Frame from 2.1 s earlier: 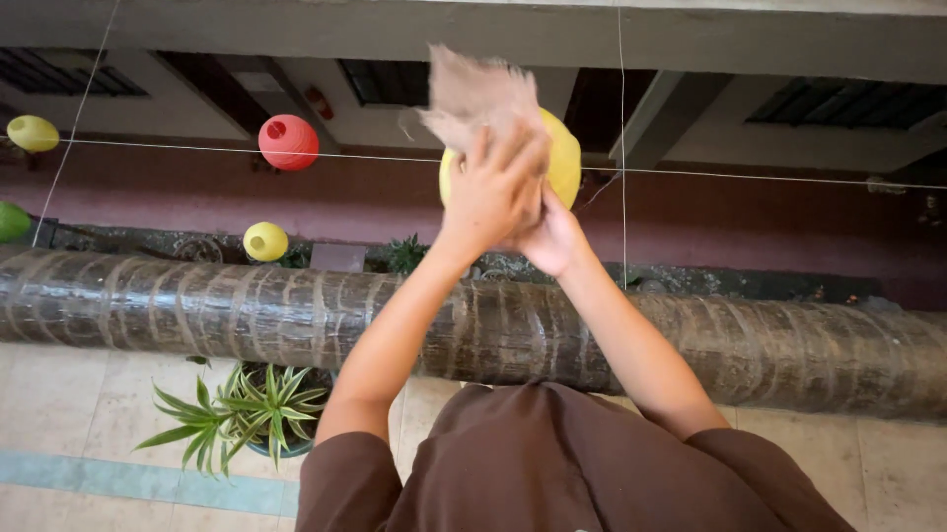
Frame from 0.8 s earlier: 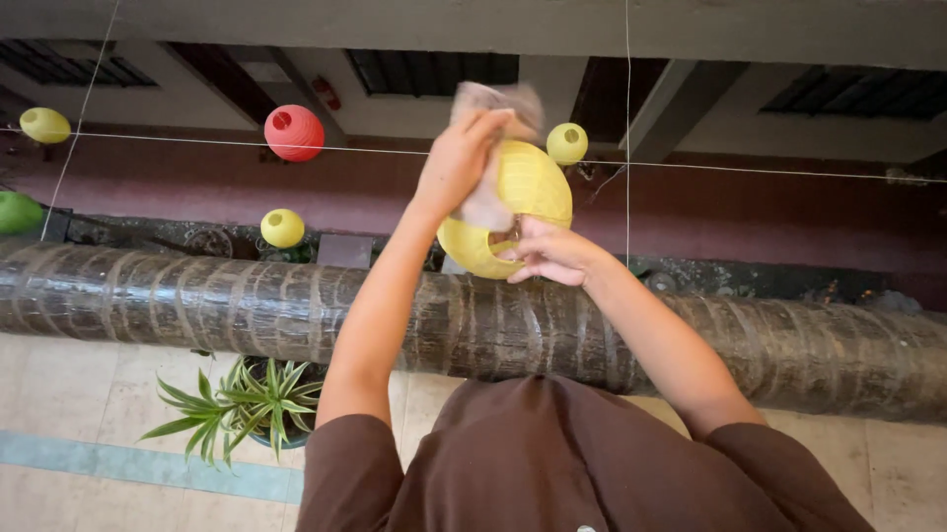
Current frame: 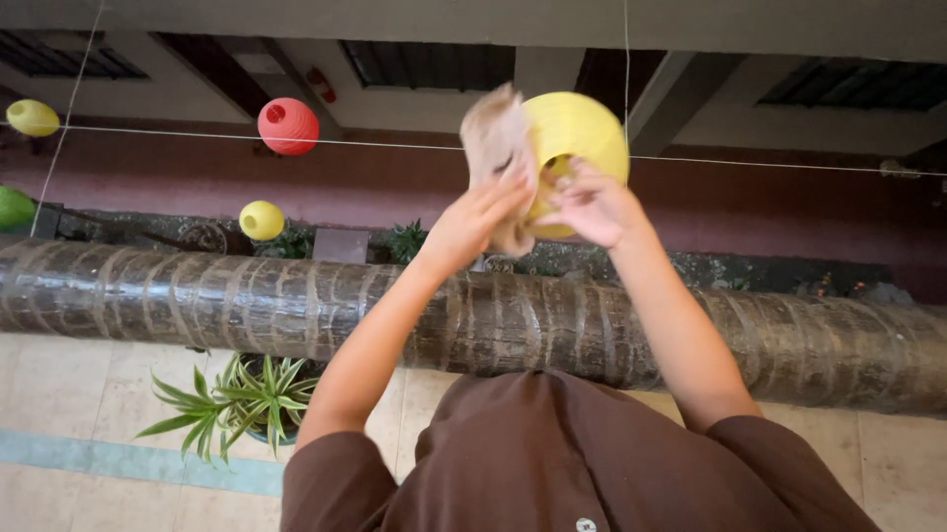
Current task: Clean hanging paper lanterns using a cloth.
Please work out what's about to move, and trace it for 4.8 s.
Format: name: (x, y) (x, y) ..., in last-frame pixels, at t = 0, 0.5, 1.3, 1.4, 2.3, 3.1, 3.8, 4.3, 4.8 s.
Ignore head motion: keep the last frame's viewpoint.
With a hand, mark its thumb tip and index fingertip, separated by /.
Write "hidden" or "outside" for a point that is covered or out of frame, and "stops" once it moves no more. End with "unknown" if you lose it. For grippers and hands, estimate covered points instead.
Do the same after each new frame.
large yellow paper lantern: (559, 164) (544, 154) (548, 172) (538, 163) (499, 203) (525, 169) (537, 150) (553, 139) (566, 118)
beige cleaning cloth: (499, 160) (487, 145) (471, 140) (433, 155) (479, 115) (443, 91) (464, 204) (483, 221) (497, 222)
left hand: (501, 215)/(525, 190) (505, 191)/(526, 153) (462, 200)/(497, 171) (459, 183)/(484, 152) (488, 165)/(503, 150) (448, 130)/(463, 100) (464, 182)/(470, 141) (473, 198)/(493, 169) (490, 201)/(507, 169)
right hand: (561, 189)/(551, 145) (560, 179)/(554, 133) (545, 209)/(530, 174) (536, 210)/(524, 179) (499, 235)/(501, 229) (557, 170)/(534, 172) (599, 159)/(562, 157) (609, 156)/(612, 160) (591, 192)/(591, 178)

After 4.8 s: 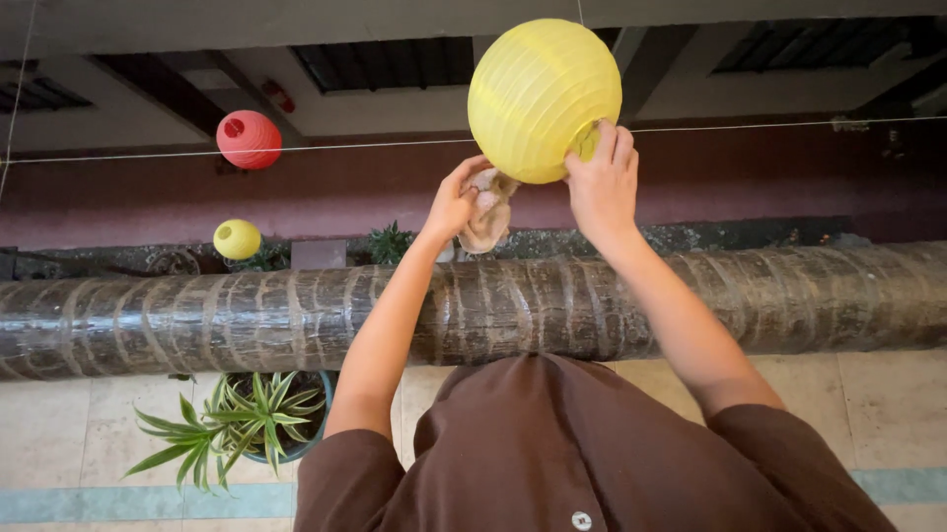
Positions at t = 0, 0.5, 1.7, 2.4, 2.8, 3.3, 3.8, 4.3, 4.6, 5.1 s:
large yellow paper lantern: (545, 100) (545, 93) (518, 170) (498, 157) (545, 142) (548, 127) (497, 132) (521, 137) (561, 119) (544, 157)
beige cleaning cloth: (485, 211) (462, 188) (413, 125) (454, 54) (407, 172) (449, 142) (551, 78) (451, 109) (450, 155) (536, 122)
left hand: (477, 192)/(491, 157) (448, 166)/(459, 132) (431, 151)/(443, 116) (474, 148)/(484, 120) (412, 190)/(425, 155) (439, 200)/(453, 179) (496, 181)/(528, 148) (460, 159)/(486, 115) (432, 184)/(439, 169) (491, 179)/(504, 144)
right hand: (576, 173)/(575, 158) (569, 167)/(578, 161) (552, 161)/(542, 158) (541, 148)/(535, 148) (585, 135)/(578, 139) (593, 136)/(587, 136) (553, 135)/(534, 142) (571, 130)/(558, 136) (613, 131)/(602, 133) (584, 145)/(573, 141)

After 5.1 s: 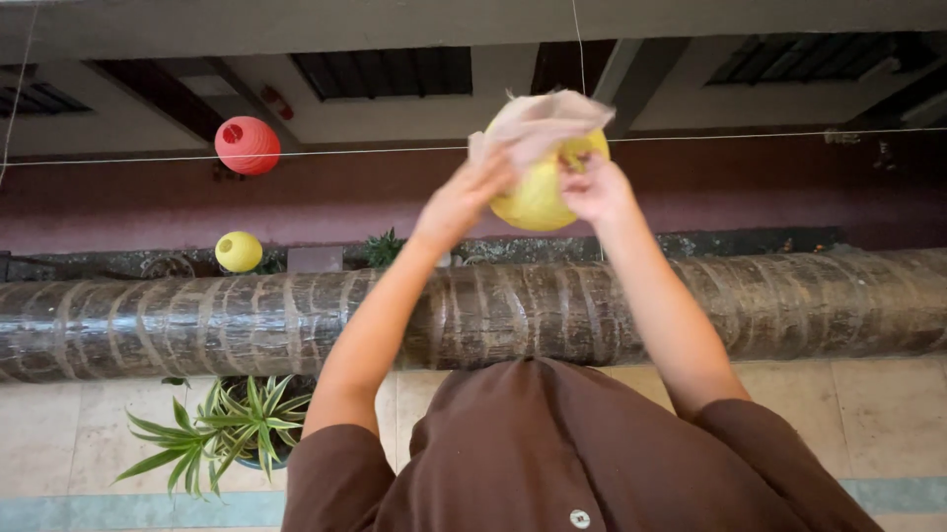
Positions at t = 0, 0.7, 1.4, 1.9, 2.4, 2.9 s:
large yellow paper lantern: (543, 163) (558, 141) (569, 132) (508, 196) (509, 176) (501, 198)
beige cleaning cloth: (536, 127) (456, 194) (466, 207) (436, 159) (436, 163) (428, 217)
left hand: (491, 183)/(505, 149) (437, 179)/(453, 144) (445, 226)/(441, 179) (422, 141)/(426, 116) (445, 170)/(450, 135) (403, 201)/(424, 162)
right hand: (583, 150)/(572, 147) (608, 155)/(589, 158) (613, 140)/(583, 161) (507, 222)/(525, 229) (506, 226)/(516, 214) (502, 239)/(507, 222)

